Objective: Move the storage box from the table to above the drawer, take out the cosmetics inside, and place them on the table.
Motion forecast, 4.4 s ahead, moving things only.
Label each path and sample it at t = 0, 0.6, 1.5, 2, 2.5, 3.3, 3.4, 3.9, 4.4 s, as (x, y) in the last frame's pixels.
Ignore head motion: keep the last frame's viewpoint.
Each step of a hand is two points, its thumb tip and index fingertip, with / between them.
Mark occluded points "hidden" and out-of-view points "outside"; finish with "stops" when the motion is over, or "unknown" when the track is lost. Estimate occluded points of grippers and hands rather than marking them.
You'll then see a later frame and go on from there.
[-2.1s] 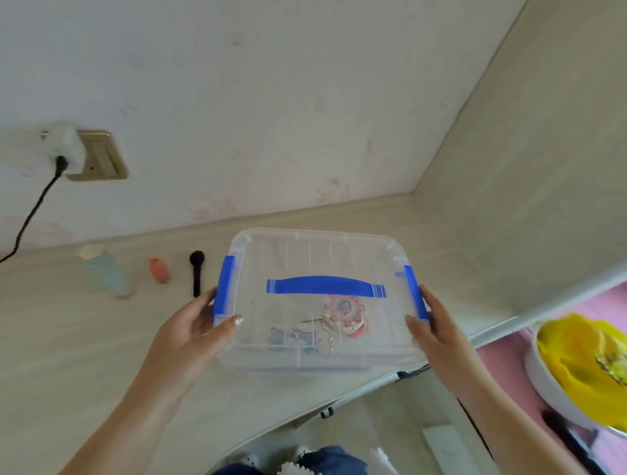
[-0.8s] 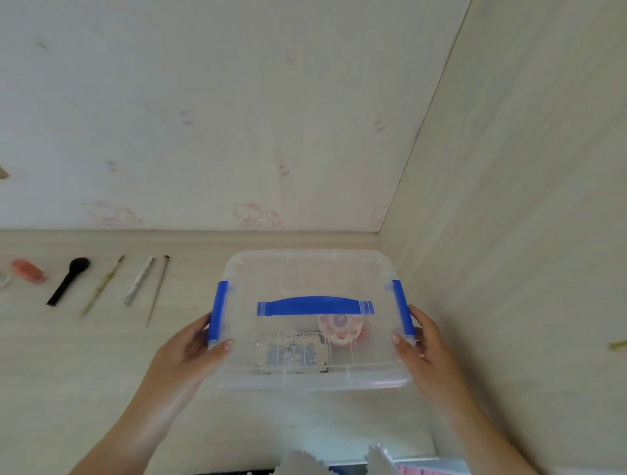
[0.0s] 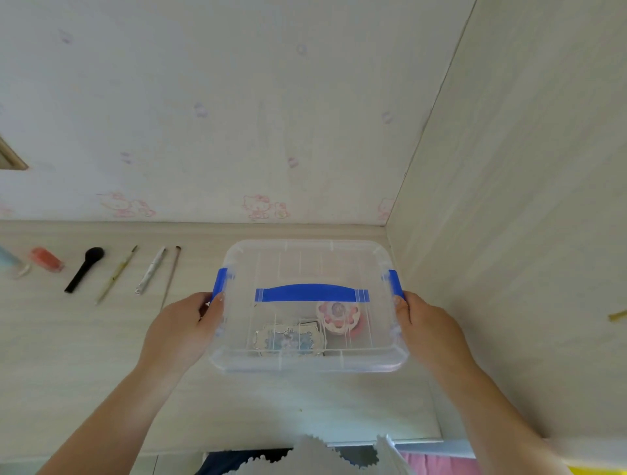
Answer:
clear lid with blue handle: (310, 300) (311, 302) (309, 272) (304, 203) (309, 228) (308, 252) stops
left hand: (215, 294)/(222, 315) (203, 304)/(223, 306) (236, 329)/(205, 260) (218, 189)/(215, 180) (255, 199)/(243, 208) (260, 220)/(255, 232) (260, 223)/(256, 233) (250, 206)/(249, 202) (301, 340)/(307, 311)
right hand: (402, 295)/(400, 312) (408, 310)/(399, 299) (368, 319)/(416, 259) (368, 205)/(380, 191) (355, 209)/(375, 209) (349, 233)/(361, 234) (350, 236)/(360, 235) (368, 202)/(362, 193) (333, 309)/(313, 289)

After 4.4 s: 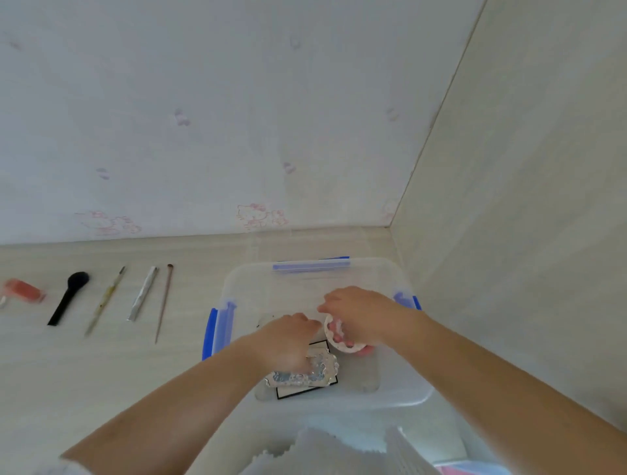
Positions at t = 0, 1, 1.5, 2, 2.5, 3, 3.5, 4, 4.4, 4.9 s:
ornate blue and silver rectangular case: (302, 370) (306, 359) (289, 335) (182, 352) outside outside outside outside outside outside
round pink and white cake-shaped compact: (345, 332) (348, 341) (349, 316) (289, 305) (68, 357) outside (13, 379) (8, 372) (6, 369) (3, 369)
left hand: (313, 364)/(316, 330) (303, 375)/(300, 335) (304, 343)/(282, 328) (200, 351)/(206, 330) outside outside outside outside outside outside
right hand: (345, 327)/(320, 306) (349, 350)/(338, 308) (352, 309)/(355, 300) (292, 299)/(289, 293) (53, 350)/(68, 336) outside/(12, 372) (11, 378)/(29, 365) outside/(31, 344) outside/(37, 341) outside

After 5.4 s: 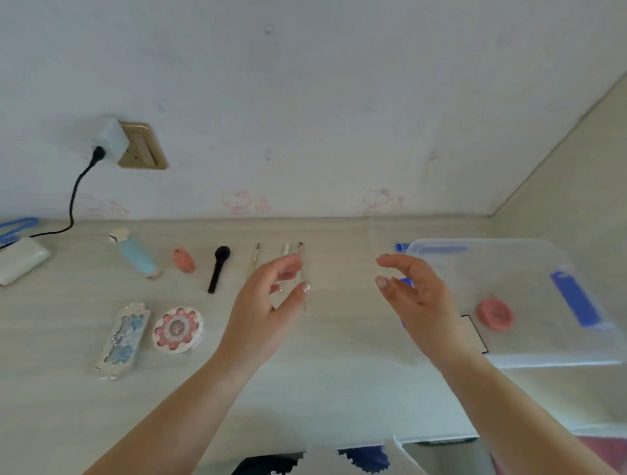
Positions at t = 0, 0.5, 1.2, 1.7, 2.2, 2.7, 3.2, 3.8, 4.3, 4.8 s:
white Mooekiss palette with black edges: (472, 335) (472, 335) (453, 337) (453, 339) (479, 313) (439, 283) (271, 337) (237, 349) (243, 339) (247, 339)
small round pink blush pot: (495, 314) (495, 314) (479, 314) (477, 317) (504, 284) (485, 246) (332, 276) (298, 339) (291, 331) (291, 334)
left hand: (307, 283)/(306, 256) (505, 303)/(495, 277) (456, 348)/(438, 312) (453, 351)/(438, 308) (480, 310)/(467, 298) (440, 285)/(426, 277) (267, 340)/(261, 335) (233, 351)/(228, 347) (244, 344)/(234, 340) (252, 344)/(226, 332)
right hand: (374, 279)/(374, 265) (532, 288)/(519, 275) (496, 307)/(482, 301) (496, 313)/(479, 296) (517, 273)/(509, 264) (488, 244)/(495, 229) (335, 274)/(334, 258) (296, 336)/(306, 340) (293, 326)/(305, 329) (293, 327)/(312, 330)

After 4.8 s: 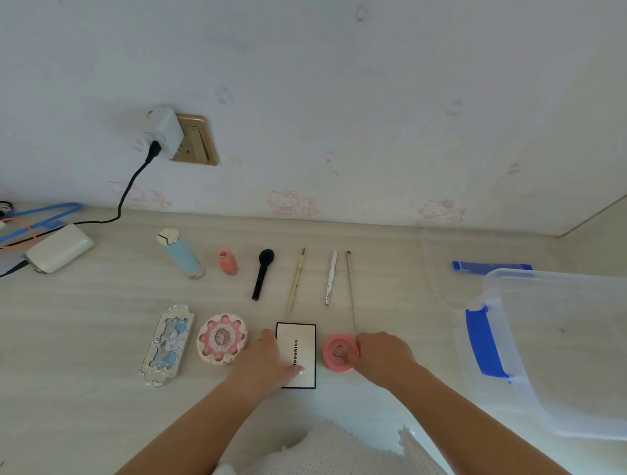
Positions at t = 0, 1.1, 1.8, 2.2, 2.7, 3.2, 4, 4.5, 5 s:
clear lid with blue handle: (490, 267) (490, 267) (490, 267) (490, 267) (494, 264) (518, 249) outside outside (596, 344)
white Mooekiss palette with black edges: (296, 356) (284, 349) stops
left hand: (301, 362)/(273, 344) (357, 302)/(350, 304) (489, 246)/(477, 251) (478, 247)/(456, 238) (461, 264)/(441, 241) (483, 251)/(459, 224) (545, 258)/(534, 254) (586, 367)/(566, 345) (558, 390)/(545, 366)
right hand: (345, 347)/(362, 350) (416, 293)/(420, 300) outside (608, 232)/(588, 233) (566, 253)/(553, 256) (598, 245)/(585, 248) outside outside outside

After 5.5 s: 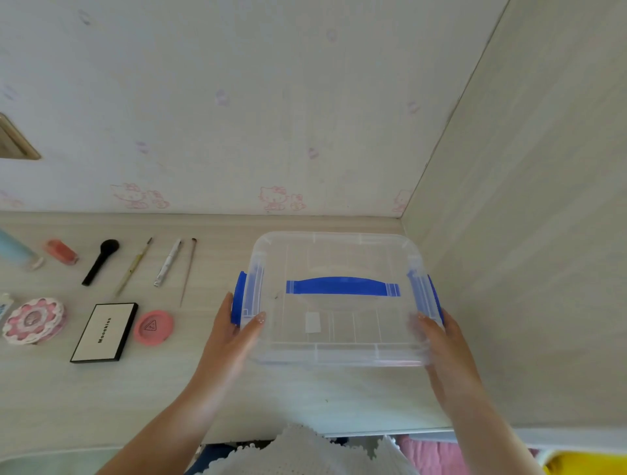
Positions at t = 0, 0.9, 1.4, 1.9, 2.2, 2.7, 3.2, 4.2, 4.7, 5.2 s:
clear storage box with blue latches: (336, 308) (337, 308) (339, 307) (331, 259) (348, 188) hidden hidden outside outside outside
clear lid with blue handle: (340, 293) (341, 292) (341, 292) (332, 218) outside hidden hidden hidden hidden hidden
left hand: (268, 315)/(244, 287) (255, 316)/(245, 280) (270, 327)/(236, 287) (216, 234)/(215, 191) (133, 152)/outside unknown
right hand: (411, 317)/(418, 301) (421, 311)/(428, 284) (409, 314)/(427, 293) (463, 279)/(437, 229) (475, 193)/(523, 69) unknown

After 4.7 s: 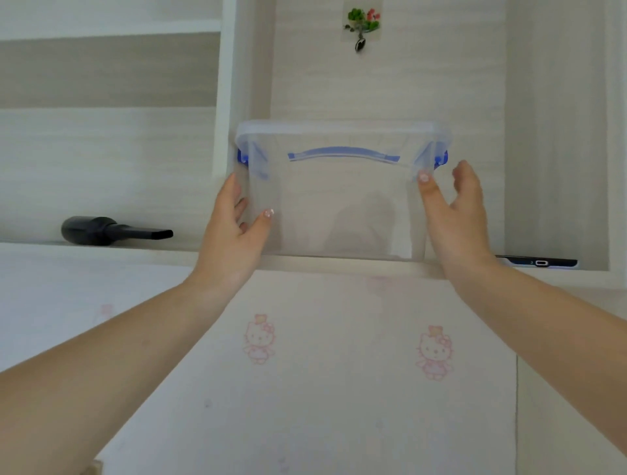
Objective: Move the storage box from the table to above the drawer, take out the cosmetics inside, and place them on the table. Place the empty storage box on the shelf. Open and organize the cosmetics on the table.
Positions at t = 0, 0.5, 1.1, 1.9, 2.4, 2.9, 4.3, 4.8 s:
left hand: (268, 208)/(237, 169) (51, 430)/(60, 392) outside outside outside outside outside outside
right hand: (422, 171)/(460, 157) (235, 439)/(256, 361) outside outside outside outside outside outside

